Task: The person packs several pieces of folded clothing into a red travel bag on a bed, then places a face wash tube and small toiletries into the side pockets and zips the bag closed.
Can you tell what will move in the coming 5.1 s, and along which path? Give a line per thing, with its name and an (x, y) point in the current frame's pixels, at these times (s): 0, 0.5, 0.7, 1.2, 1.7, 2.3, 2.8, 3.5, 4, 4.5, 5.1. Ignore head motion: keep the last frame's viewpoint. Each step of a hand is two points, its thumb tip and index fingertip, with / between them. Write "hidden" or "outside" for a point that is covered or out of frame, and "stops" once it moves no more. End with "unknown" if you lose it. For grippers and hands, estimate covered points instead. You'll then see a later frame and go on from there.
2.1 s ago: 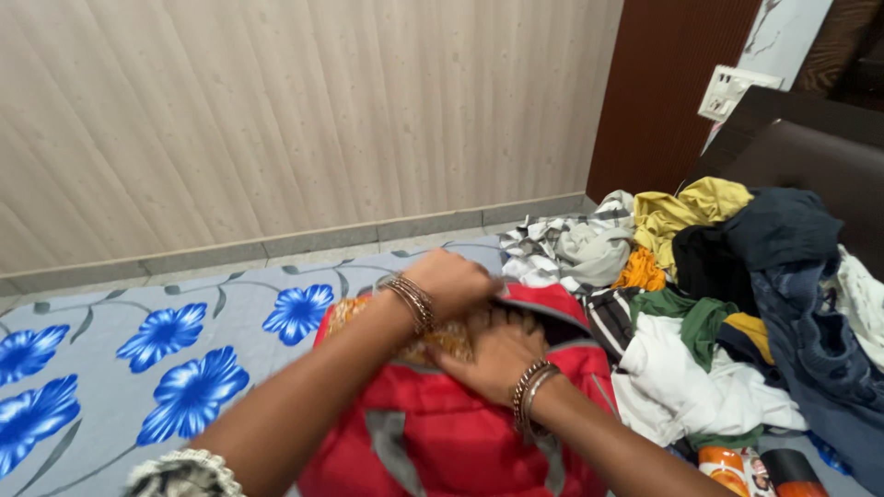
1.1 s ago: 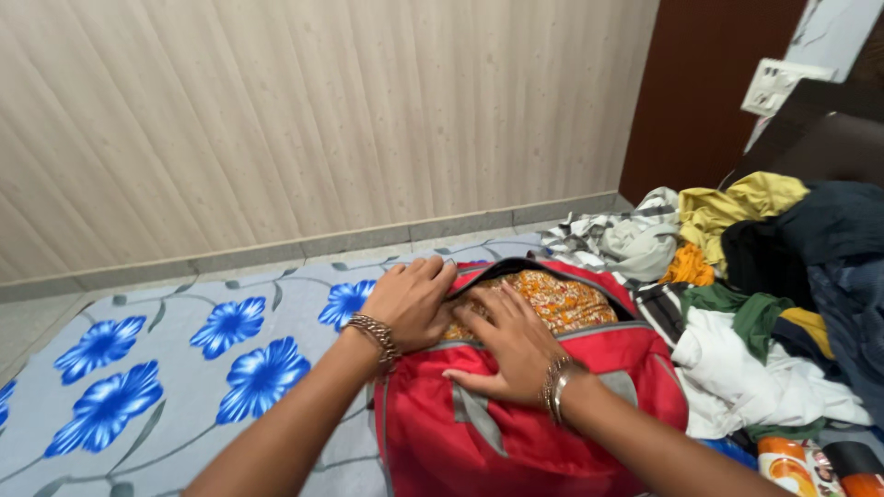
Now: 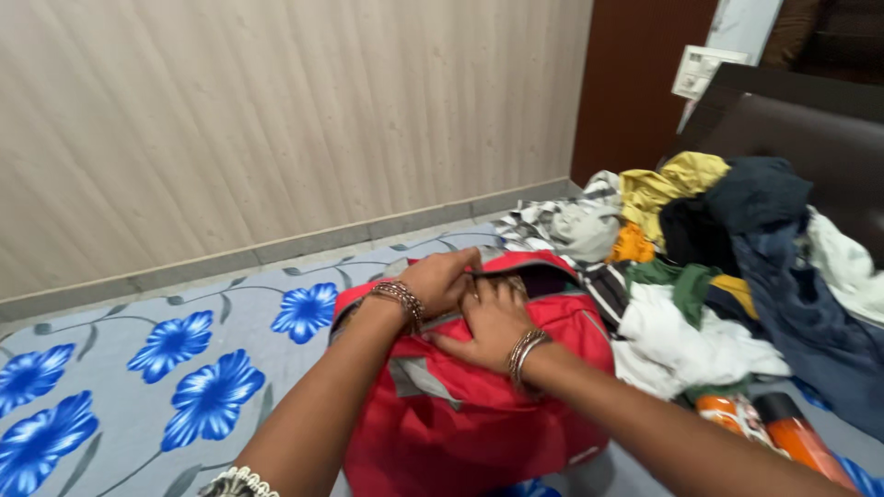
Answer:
red travel bag: (472, 380) (437, 376) (437, 376) (437, 376) (437, 376) (437, 376) (437, 376) (491, 383) (460, 373) (488, 385) (461, 379)
orange bottle with black cap: (801, 445) (801, 445) (801, 445) (801, 445) outside outside outside (572, 272) (601, 275) (586, 272) (623, 274)
orange floral folded garment: (477, 297) (473, 314) stops
left hand: (468, 279)/(478, 267) (569, 205)/(540, 240) (663, 246)/(645, 282) (666, 380)/(656, 370) (656, 386)/(653, 375) (655, 387)/(669, 383) (664, 305)/(632, 295) (585, 256)/(547, 215) (571, 287)/(560, 244) (563, 252)/(540, 226) (552, 313)/(560, 293)
right hand: (430, 341)/(464, 282) (622, 310)/(611, 296) (688, 335)/(673, 326) (695, 417)/(687, 390) (695, 449)/(735, 398) (745, 385)/(699, 369) (658, 453)/(652, 397) (552, 301)/(548, 279) (551, 284)/(559, 288) (558, 289)/(571, 287) (566, 293)/(568, 282)

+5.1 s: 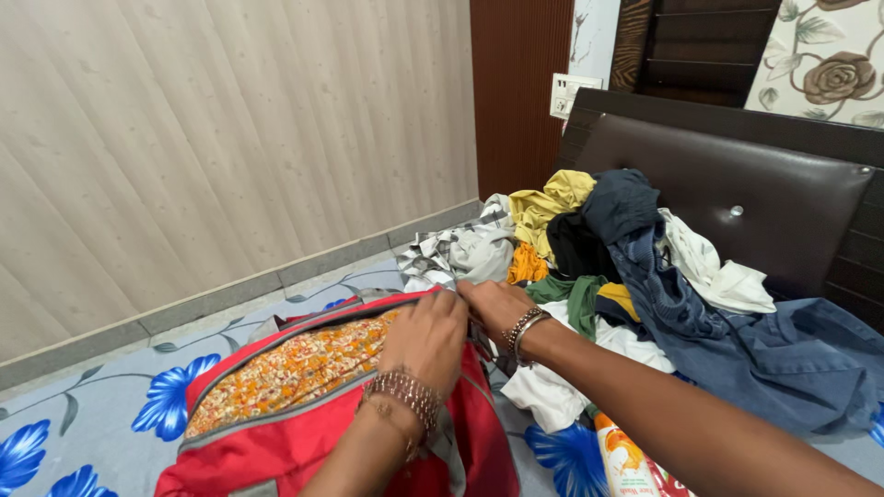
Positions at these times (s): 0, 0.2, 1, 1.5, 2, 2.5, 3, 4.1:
red travel bag: (338, 421) (342, 420) (403, 414) (407, 394) (405, 390) (423, 381) (428, 377) (419, 375)
orange floral folded garment: (297, 370) (297, 370) (297, 370) (336, 315) (317, 336) (306, 348) (306, 348) hidden
left hand: (452, 332)/(458, 310) (461, 345)/(455, 324) (279, 334)/(278, 321) (331, 304)/(327, 279) (343, 350)/(347, 337) (260, 377)/(248, 369) (234, 392)/(224, 393) (279, 361)/(261, 345)
right hand: (469, 309)/(471, 297) (473, 306)/(475, 298) (345, 339)/(373, 304) (371, 355)/(405, 330) (362, 352)/(377, 333) (368, 339)/(313, 327) (276, 396)/(309, 329) (370, 302)/(389, 295)

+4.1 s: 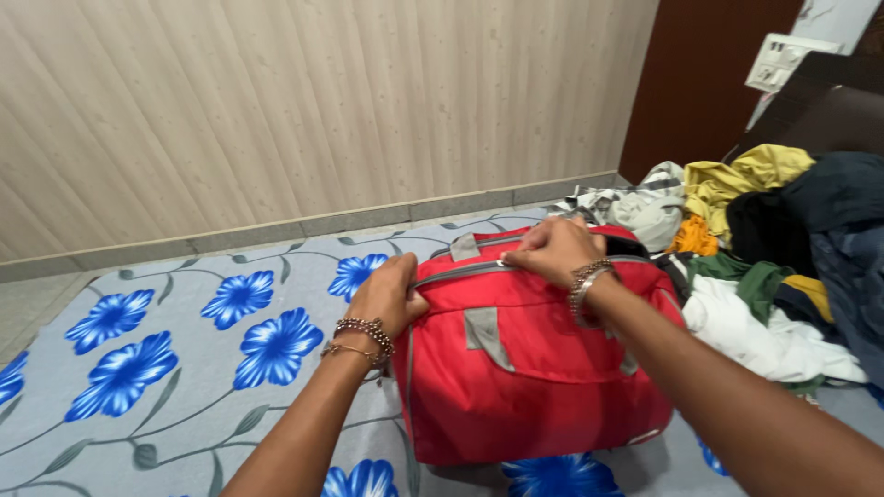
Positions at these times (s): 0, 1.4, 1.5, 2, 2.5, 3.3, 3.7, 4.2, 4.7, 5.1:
red travel bag: (539, 345) (509, 360) (515, 364) (516, 365) (514, 362) (510, 362) (516, 361) (512, 358) (482, 351) (500, 345)
left hand: (421, 297)/(408, 279) (493, 288)/(497, 279) (498, 292)/(500, 274) (488, 305)/(493, 291) (516, 286)/(524, 273) (498, 279)/(501, 269) (519, 302)/(513, 284) (491, 263)/(462, 233) (497, 405)/(551, 322) (495, 211)/(502, 178)
right hand: (509, 263)/(527, 260) (520, 284)/(536, 280) (520, 277)/(536, 276) (542, 285)/(559, 292) (532, 289)/(546, 291) (540, 280)/(560, 285) (552, 270)/(555, 287) (598, 419)/(583, 351) (578, 290)/(586, 276) (624, 323)/(595, 326)

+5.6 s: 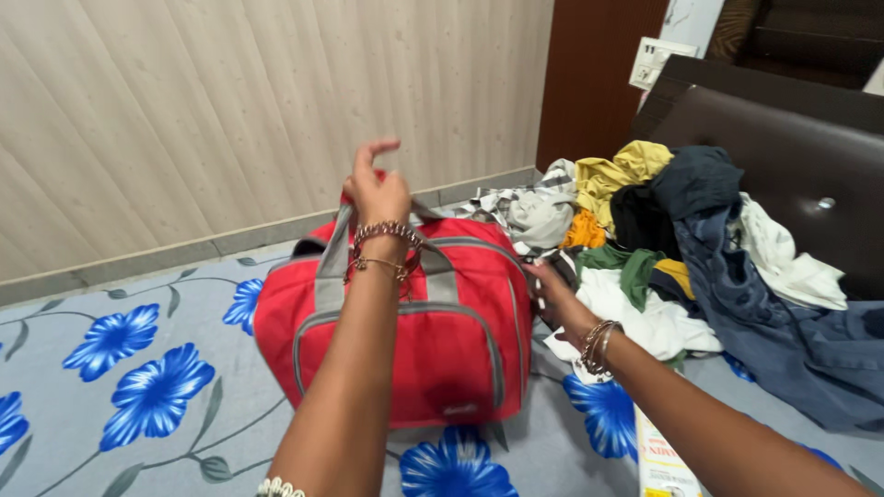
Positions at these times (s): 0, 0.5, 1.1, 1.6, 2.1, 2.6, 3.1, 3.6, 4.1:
red travel bag: (401, 318) (409, 318) (430, 301) (421, 318) (400, 324) (378, 315) stops
white and orange face wash tube: (663, 453) (663, 453) (663, 453) (663, 453) (663, 453) (663, 453) (663, 453) (633, 410) (505, 320)
left hand: (388, 174)/(387, 135) (331, 280)/(322, 268) (377, 381)/(373, 380) (349, 311)/(340, 319) (486, 305)/(477, 292) (581, 347)/(577, 323) (608, 408)/(576, 386) (622, 383)/(603, 382) (540, 265)/(527, 278)
right hand: (541, 263)/(528, 267) (495, 305)/(486, 265) (387, 356)/(349, 315) (404, 345)/(388, 287) (499, 284)/(476, 272) (590, 337)/(578, 329) (619, 430)/(625, 425) (601, 410)/(615, 424) (539, 396)/(496, 340)

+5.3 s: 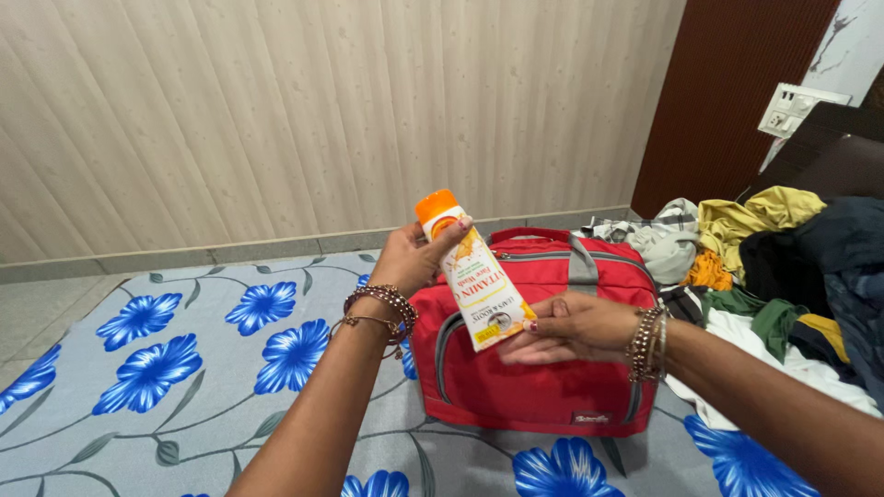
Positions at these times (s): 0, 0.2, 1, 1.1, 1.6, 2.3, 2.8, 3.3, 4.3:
red travel bag: (532, 338) (532, 338) (522, 331) (521, 331) (521, 324) (522, 326) (516, 323) (525, 319) (566, 317)
white and orange face wash tube: (474, 272) (454, 240) (480, 248) (488, 258) (490, 277) (533, 300) (511, 309) hidden hidden
red and white toothpaste tube: (828, 452) (828, 452) hidden hidden hidden hidden hidden hidden (711, 469)
left hand: (463, 223)/(458, 236) (445, 201)/(436, 206) (463, 222)/(460, 220) (471, 230)/(470, 232) (481, 262)/(472, 267) (522, 336)/(516, 306) (499, 334)/(495, 313) (489, 371)/(486, 342) (694, 437)/(673, 430)
right hand: (526, 321)/(502, 328) (527, 305)/(519, 285) (552, 347)/(554, 327) (554, 336)/(553, 325) (554, 335)/(551, 324) (555, 346)/(553, 332) (570, 339)/(570, 316) (570, 336)/(571, 313) (706, 496)/outside

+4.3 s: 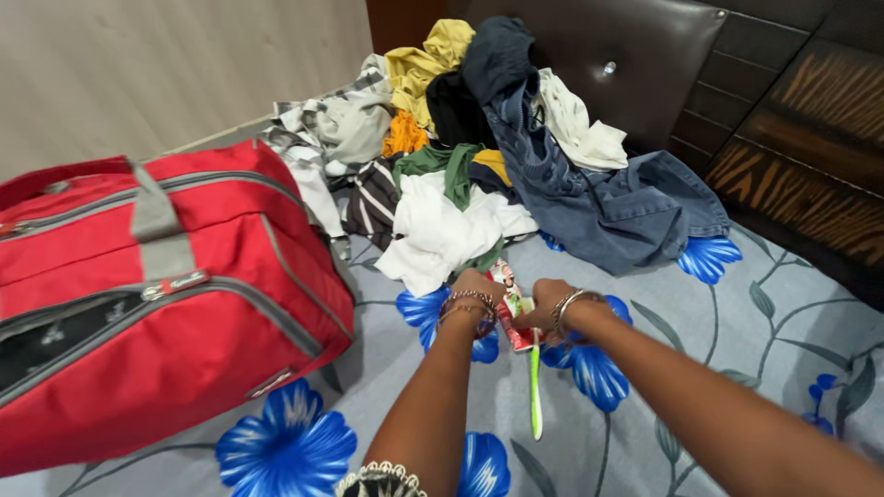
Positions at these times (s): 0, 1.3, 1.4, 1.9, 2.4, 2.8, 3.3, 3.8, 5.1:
red travel bag: (159, 297) (159, 297) (159, 297) (225, 281) (254, 274) (277, 271) (286, 270) (286, 270) (250, 277)
red and white toothpaste tube: (512, 304) (201, 189) (170, 200) (216, 268) (245, 260) (266, 286) hidden hidden hidden
green and white toothbrush: (535, 380) (267, 179) (280, 190) (390, 197) (396, 209) (393, 207) (293, 229) (231, 280) (246, 276)
left hand: (498, 282)/(483, 282) (160, 163)/(146, 149) (125, 185)/(104, 167) (203, 283)/(205, 262) (200, 251)/(198, 251) (253, 297)/(237, 302) (243, 212)/(271, 219) (176, 293)/(198, 286) (195, 308)/(207, 283)
right hand: (514, 326)/(543, 318) (263, 208)/(246, 160) (276, 218)/(268, 184) (319, 232)/(322, 205) (311, 229)/(300, 200) (316, 225)/(305, 206) (203, 73)/(231, 135) (305, 219)/(295, 219) (332, 243)/(332, 228)

